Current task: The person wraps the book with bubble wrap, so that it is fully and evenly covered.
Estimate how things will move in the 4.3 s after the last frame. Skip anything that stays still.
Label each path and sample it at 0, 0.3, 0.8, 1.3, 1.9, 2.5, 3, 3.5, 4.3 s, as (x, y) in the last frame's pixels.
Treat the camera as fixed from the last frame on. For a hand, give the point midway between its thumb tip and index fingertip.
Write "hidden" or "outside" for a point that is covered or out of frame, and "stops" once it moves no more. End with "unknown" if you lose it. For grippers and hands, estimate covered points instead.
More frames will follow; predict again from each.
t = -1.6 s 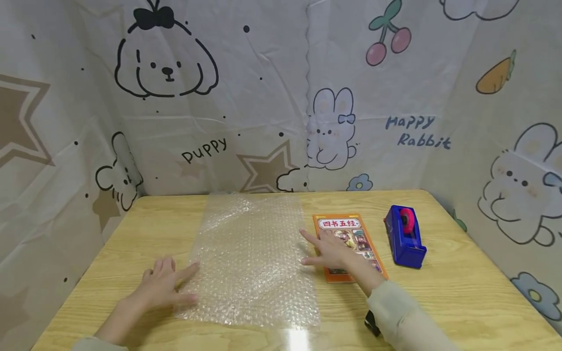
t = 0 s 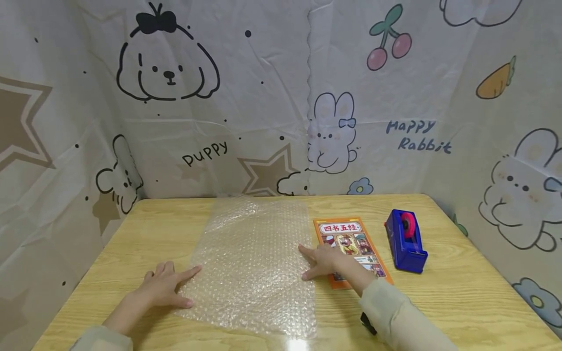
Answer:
left hand: (200, 283) (200, 280) (200, 273) (202, 267) (203, 265) (233, 260) (313, 264) (329, 265) unknown
right hand: (299, 260) (299, 261) (300, 264) (302, 267) (302, 268) (316, 254) (362, 256) (374, 265) (366, 271)

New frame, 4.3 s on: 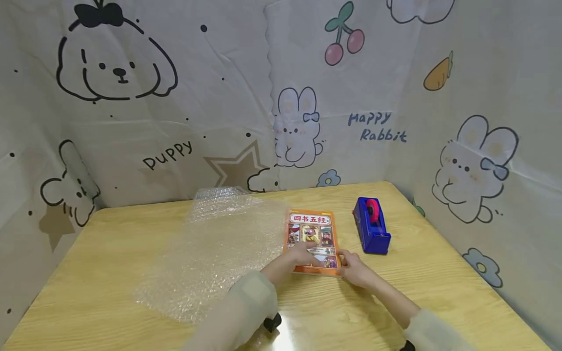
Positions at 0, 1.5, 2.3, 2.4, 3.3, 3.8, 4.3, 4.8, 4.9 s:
orange illustrated book: (311, 241) (323, 244) (323, 233) (319, 229) (246, 239) (237, 245) stops
right hand: (336, 259) (345, 259) (343, 247) (342, 241) (271, 233) (260, 240) stops

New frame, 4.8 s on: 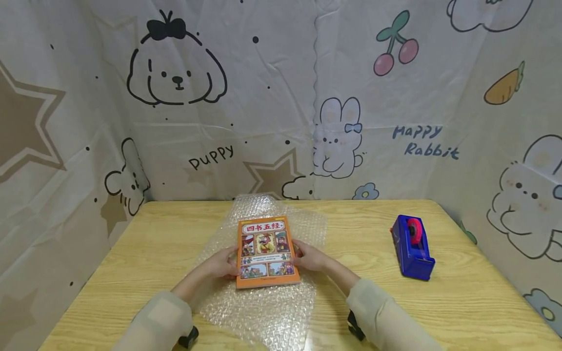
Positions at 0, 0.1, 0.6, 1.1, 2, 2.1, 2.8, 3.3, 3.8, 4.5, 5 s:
clear bubble wrap sheet: (263, 293) (263, 293) (263, 293) (263, 293) (260, 295) (260, 295) (261, 271) (261, 264) (261, 261) stops
right hand: (290, 248) (290, 247) (289, 248) (290, 275) (293, 312) (293, 311) (289, 274) (287, 268) (285, 248) (282, 264) (285, 265)

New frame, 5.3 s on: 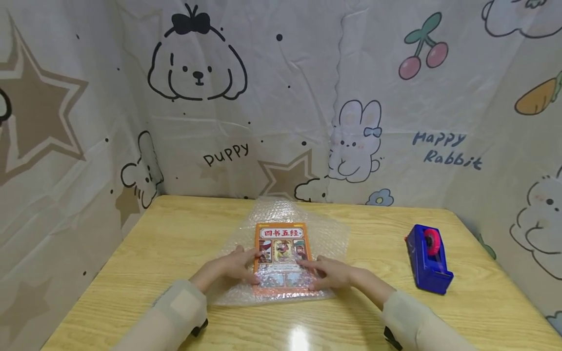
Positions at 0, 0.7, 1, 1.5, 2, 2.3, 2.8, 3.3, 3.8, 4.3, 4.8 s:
clear bubble wrap sheet: (282, 262) (296, 269) (307, 276) (312, 279) (313, 279) (312, 277) (312, 277) (312, 276) (313, 275) (314, 278) (315, 280)
orange illustrated book: (284, 258) (297, 266) (308, 274) (314, 278) stops
left hand: (262, 263) (276, 271) (286, 278) (293, 283) (297, 291) (297, 292) (298, 292) (300, 293) (299, 294) (299, 293) (302, 289)
right hand: (301, 271) (317, 281) (328, 289) (333, 293) (333, 291) (333, 287) (328, 227) (320, 216) (319, 218) (323, 231) (322, 252)

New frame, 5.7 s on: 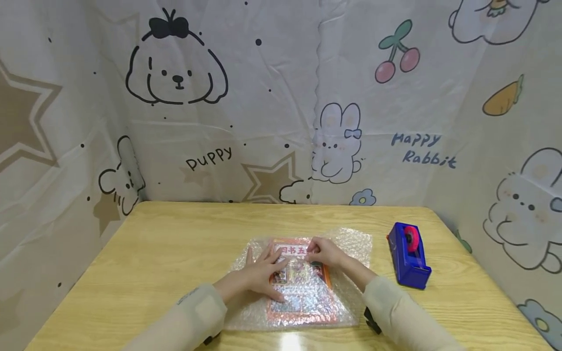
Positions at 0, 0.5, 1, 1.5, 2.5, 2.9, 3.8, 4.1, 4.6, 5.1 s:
right hand: (307, 253) (314, 248) (339, 240) (362, 255) (342, 244) (314, 250) (299, 259) (302, 253) (297, 262) unknown

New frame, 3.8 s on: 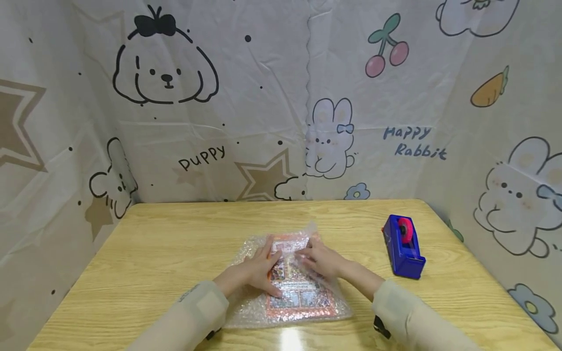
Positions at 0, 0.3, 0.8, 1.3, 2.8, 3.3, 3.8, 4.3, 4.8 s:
left hand: (282, 268) (283, 269) (283, 267) (281, 268) (257, 267) (278, 281) (292, 280) (299, 280) (301, 280)

